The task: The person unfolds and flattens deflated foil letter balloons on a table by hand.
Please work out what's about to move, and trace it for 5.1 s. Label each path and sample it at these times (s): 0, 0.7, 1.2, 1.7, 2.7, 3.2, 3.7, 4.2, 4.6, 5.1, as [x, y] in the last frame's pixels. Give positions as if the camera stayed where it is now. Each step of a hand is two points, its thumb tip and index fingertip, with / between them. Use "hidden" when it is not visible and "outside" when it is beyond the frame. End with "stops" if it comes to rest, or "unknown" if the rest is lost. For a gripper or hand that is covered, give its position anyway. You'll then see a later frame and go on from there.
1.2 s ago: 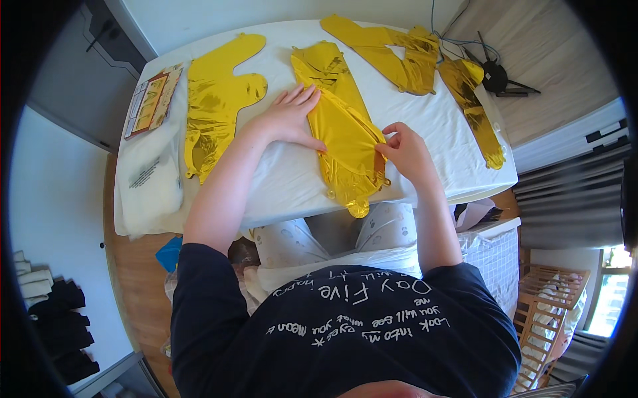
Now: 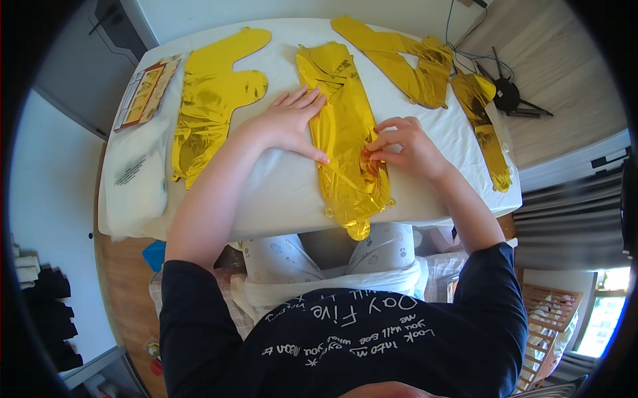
folded gold foil letter balloon: [344, 131] [357, 130] [357, 137] [353, 139] [359, 137] [360, 137] [363, 135] [363, 136] [374, 155] [395, 186]
right hand: [378, 159]/[372, 149] [389, 171]/[385, 126] [388, 196]/[382, 137] [391, 184]/[382, 125] [385, 155]/[381, 129] [383, 155]/[379, 130] [393, 143]/[382, 128] [399, 148]/[378, 132] [406, 174]/[387, 155] [421, 196]/[422, 183]

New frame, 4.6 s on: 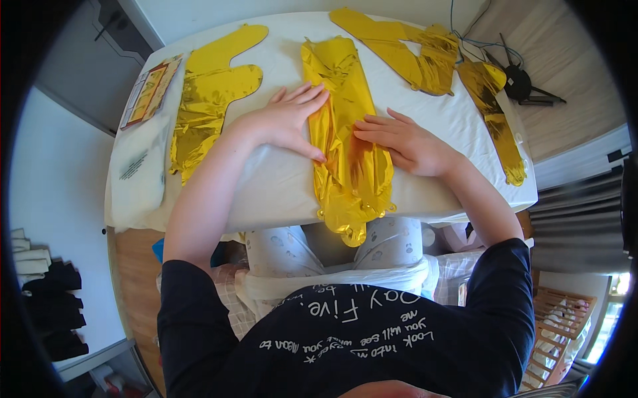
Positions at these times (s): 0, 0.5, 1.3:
folded gold foil letter balloon: [346, 133] [368, 166] [385, 186]
left hand: [318, 162]/[323, 91] [332, 190]/[350, 111] [350, 216]/[352, 204]
right hand: [384, 152]/[359, 132] [401, 176]/[400, 161] [408, 205]/[406, 195]

